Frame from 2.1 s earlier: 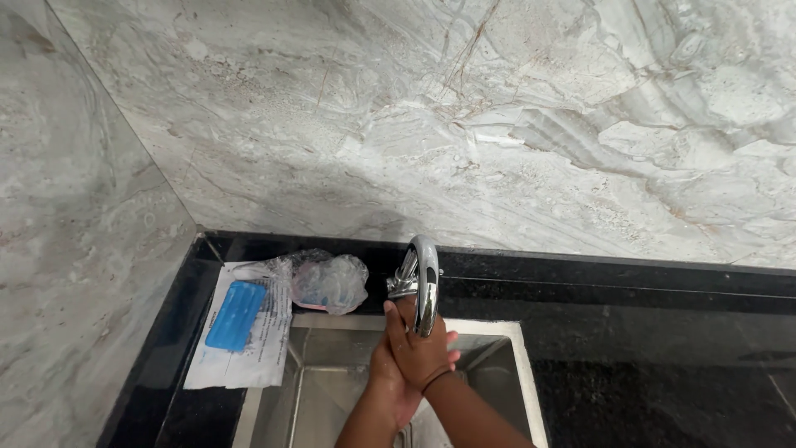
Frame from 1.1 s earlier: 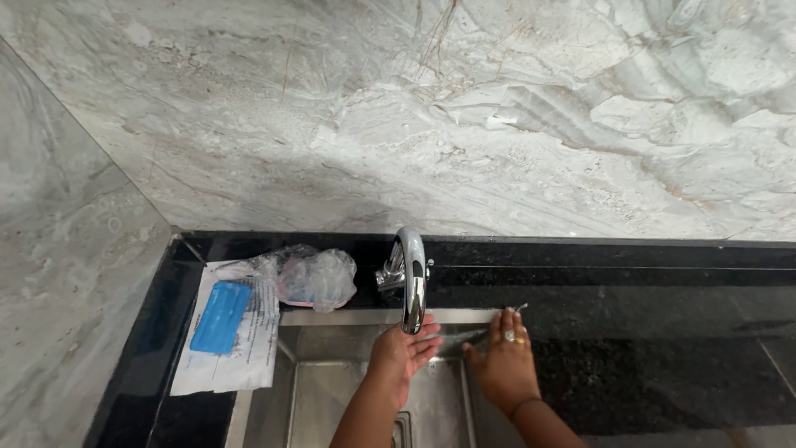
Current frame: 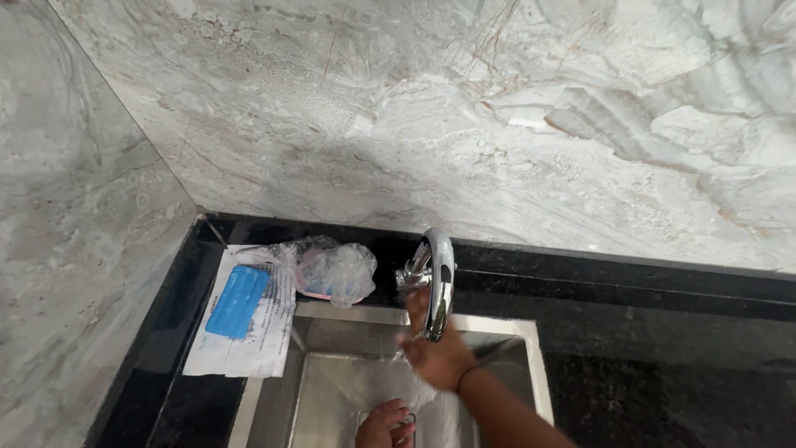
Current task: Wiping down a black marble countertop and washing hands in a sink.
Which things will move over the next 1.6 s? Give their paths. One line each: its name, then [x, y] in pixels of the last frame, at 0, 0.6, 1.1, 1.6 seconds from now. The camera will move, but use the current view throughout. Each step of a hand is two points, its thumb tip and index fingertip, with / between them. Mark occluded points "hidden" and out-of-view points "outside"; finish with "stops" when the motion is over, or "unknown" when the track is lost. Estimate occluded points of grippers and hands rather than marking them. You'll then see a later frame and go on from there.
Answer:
chrome faucet lever handle: [454, 268] [456, 263] [481, 266] hidden
right hand: [416, 334]/[424, 293] [456, 254]/[449, 255] [466, 260]/[466, 260] [397, 336]/[429, 300]

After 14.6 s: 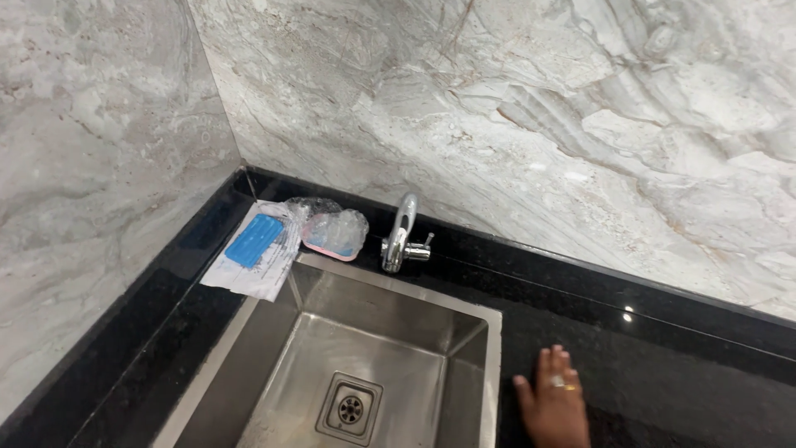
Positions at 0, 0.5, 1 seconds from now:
right hand: [518, 382]/[542, 348] outside/[520, 436] outside

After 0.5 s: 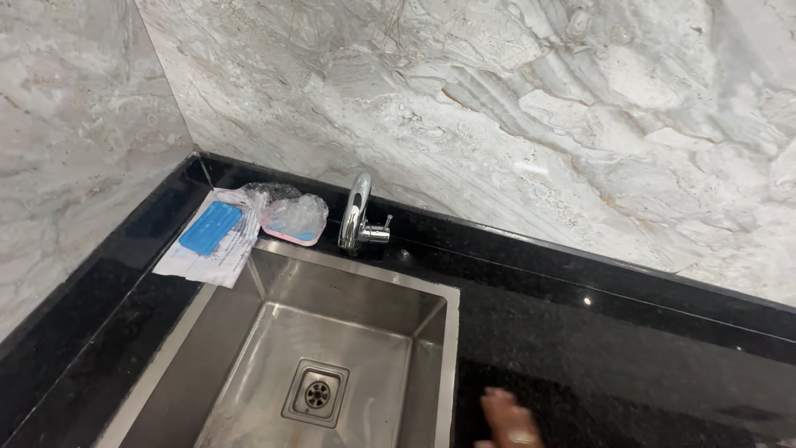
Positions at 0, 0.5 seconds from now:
right hand: [481, 440]/[491, 402] outside/[478, 426]

